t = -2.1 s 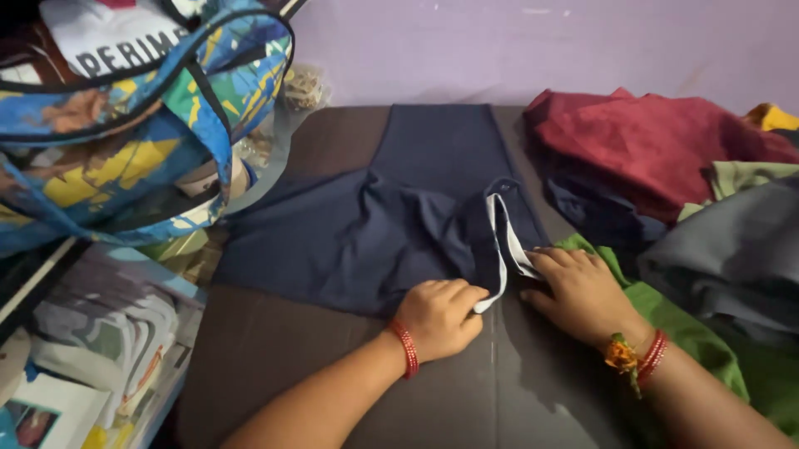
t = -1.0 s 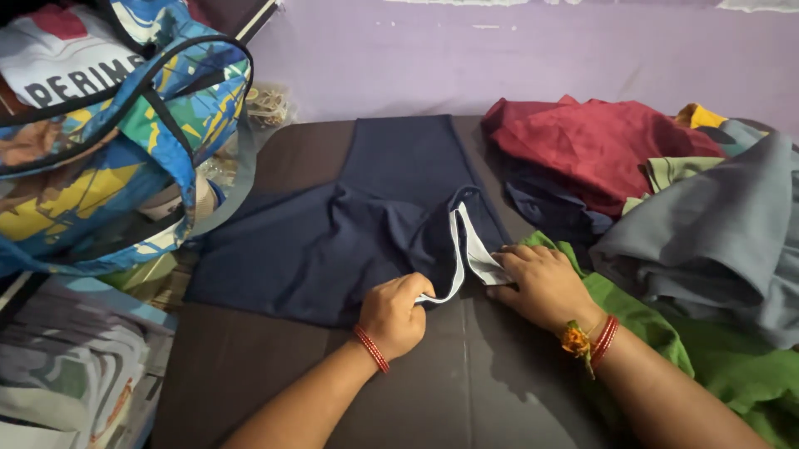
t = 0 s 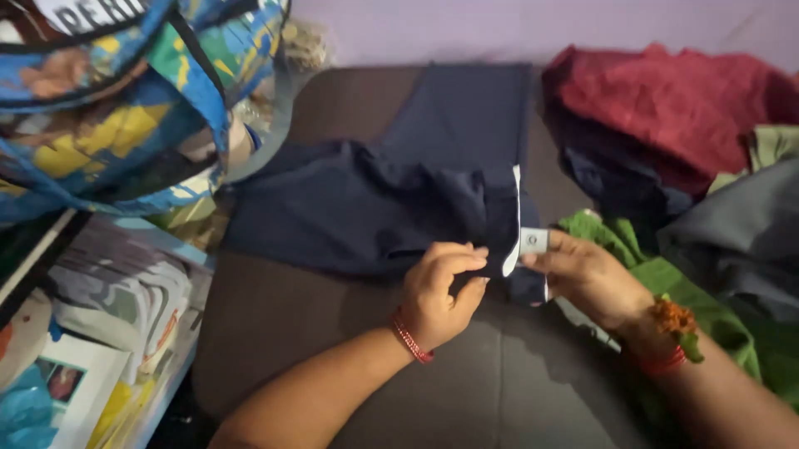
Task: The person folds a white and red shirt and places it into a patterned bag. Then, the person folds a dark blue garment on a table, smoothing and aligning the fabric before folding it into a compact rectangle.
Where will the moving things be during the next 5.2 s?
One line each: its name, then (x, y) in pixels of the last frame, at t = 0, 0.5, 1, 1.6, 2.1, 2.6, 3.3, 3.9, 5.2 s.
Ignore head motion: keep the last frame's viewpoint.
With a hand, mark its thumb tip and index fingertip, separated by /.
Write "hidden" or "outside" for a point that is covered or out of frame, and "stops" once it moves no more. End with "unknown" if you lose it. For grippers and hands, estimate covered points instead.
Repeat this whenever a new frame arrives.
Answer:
left hand: (484, 272)/(478, 259) (464, 253)/(454, 235) (480, 267)/(466, 254) (471, 252)/(463, 222) (472, 255)/(469, 241) (484, 268)/(471, 259) (481, 261)/(467, 251) (496, 282)/(482, 270) (509, 301)/(503, 275)
right hand: (528, 255)/(513, 253) (526, 281)/(505, 259) (527, 276)/(508, 256) (528, 276)/(508, 255) (529, 276)/(507, 252) (528, 273)/(506, 250) (526, 268)/(507, 248) (527, 269)/(508, 244) (527, 255)/(509, 243)

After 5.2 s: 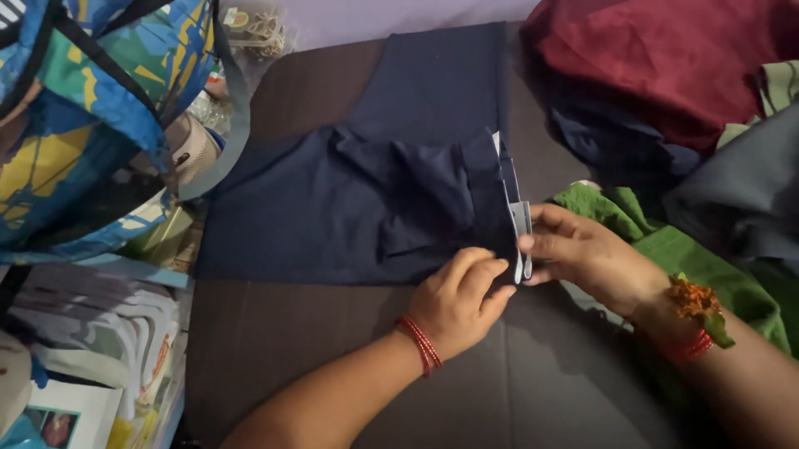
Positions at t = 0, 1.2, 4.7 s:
dark blue trousers: (381, 177) (403, 200) (640, 186)
left hand: (510, 292)/(501, 264) (494, 276)/(476, 251) (195, 242)/(213, 241)
right hand: (526, 241)/(506, 228) (579, 318)/(562, 238) unknown

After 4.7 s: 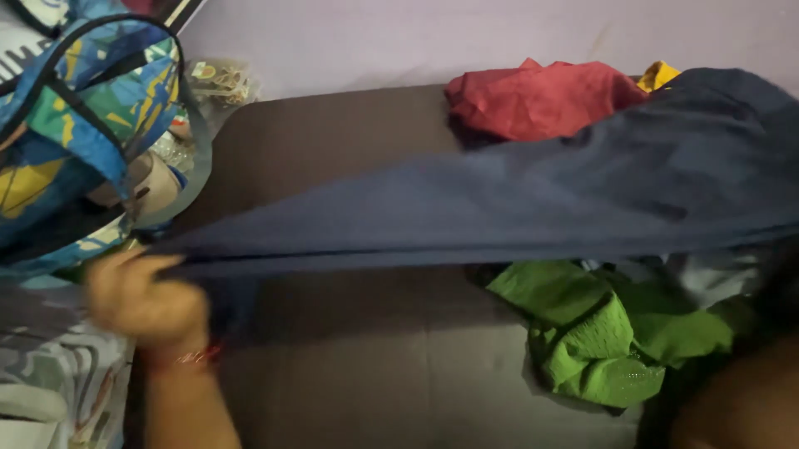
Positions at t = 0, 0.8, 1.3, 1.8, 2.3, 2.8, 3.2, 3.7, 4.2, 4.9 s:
dark blue trousers: (537, 206) (530, 229) (509, 248) (452, 252) (457, 252) (461, 253) (425, 260) (462, 257) (461, 245) (447, 246)
left hand: (161, 266)/(178, 265) (291, 292)/(294, 292) (341, 319)/(344, 321) (235, 266)/(230, 255) (279, 284)/(257, 271) (291, 287)/(276, 266) (170, 296)/(125, 284) (395, 268)/(403, 259) (313, 219)/(294, 209) (215, 231)/(214, 235)

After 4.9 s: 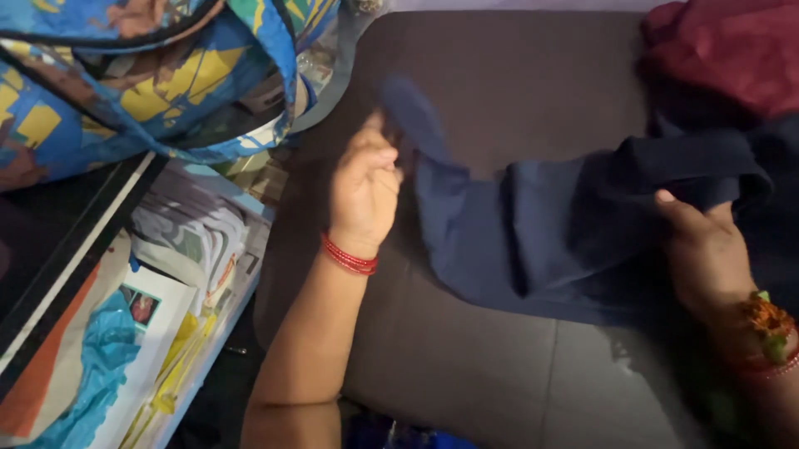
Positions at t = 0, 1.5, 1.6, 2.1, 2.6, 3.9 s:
dark blue trousers: (624, 231) (527, 238) (532, 228) (523, 229) (503, 230) (556, 222)
left hand: (378, 149)/(377, 153) (303, 198)/(329, 201) (283, 188)/(335, 191) (319, 221)/(285, 205) (267, 217)/(243, 207) (303, 224)/(265, 227)
right hand: (667, 199)/(683, 178) (505, 171)/(521, 128) (427, 245)/(421, 204) (514, 291)/(508, 237) (526, 297)/(513, 243) (484, 328)/(471, 259)

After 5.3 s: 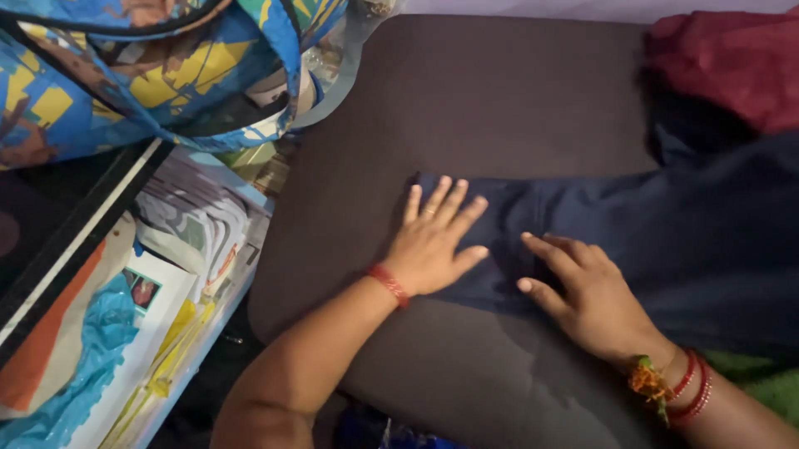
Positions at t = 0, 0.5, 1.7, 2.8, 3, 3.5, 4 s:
dark blue trousers: (630, 243) (618, 247) (620, 211) (644, 221) (665, 218) (662, 210) (623, 211)
left hand: (482, 251)/(476, 195) (490, 261)/(519, 219) (370, 176)/(368, 140) (494, 157)/(484, 97) (558, 185)/(555, 124) (479, 219)/(475, 194) (363, 174)/(378, 171)
right hand: (524, 289)/(528, 235) (496, 327)/(479, 271) (519, 319)/(506, 260) (533, 316)/(512, 266) (537, 324)/(517, 281) (594, 233)/(625, 239) (571, 190)/(577, 166)

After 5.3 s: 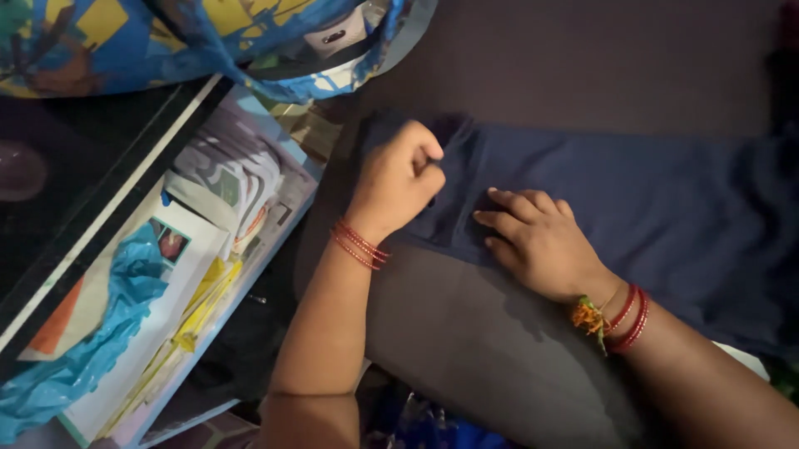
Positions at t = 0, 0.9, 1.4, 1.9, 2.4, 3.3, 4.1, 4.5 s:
dark blue trousers: (612, 218) (634, 221) (753, 222) (789, 228) outside (726, 228) (697, 238) (728, 248)
left hand: (438, 174)/(432, 156) (384, 172)/(358, 168) (569, 168)/(537, 152) (519, 138)/(505, 134) (531, 189)/(502, 165) (510, 164)/(489, 119) (582, 229)/(581, 170) (584, 225)/(590, 173)
right hand: (492, 247)/(480, 216) (474, 270)/(464, 222) (623, 144)/(623, 96) (652, 202)/(652, 128) (635, 262)/(649, 197) (574, 299)/(572, 235) (559, 304)/(563, 241) (556, 302)/(563, 240)

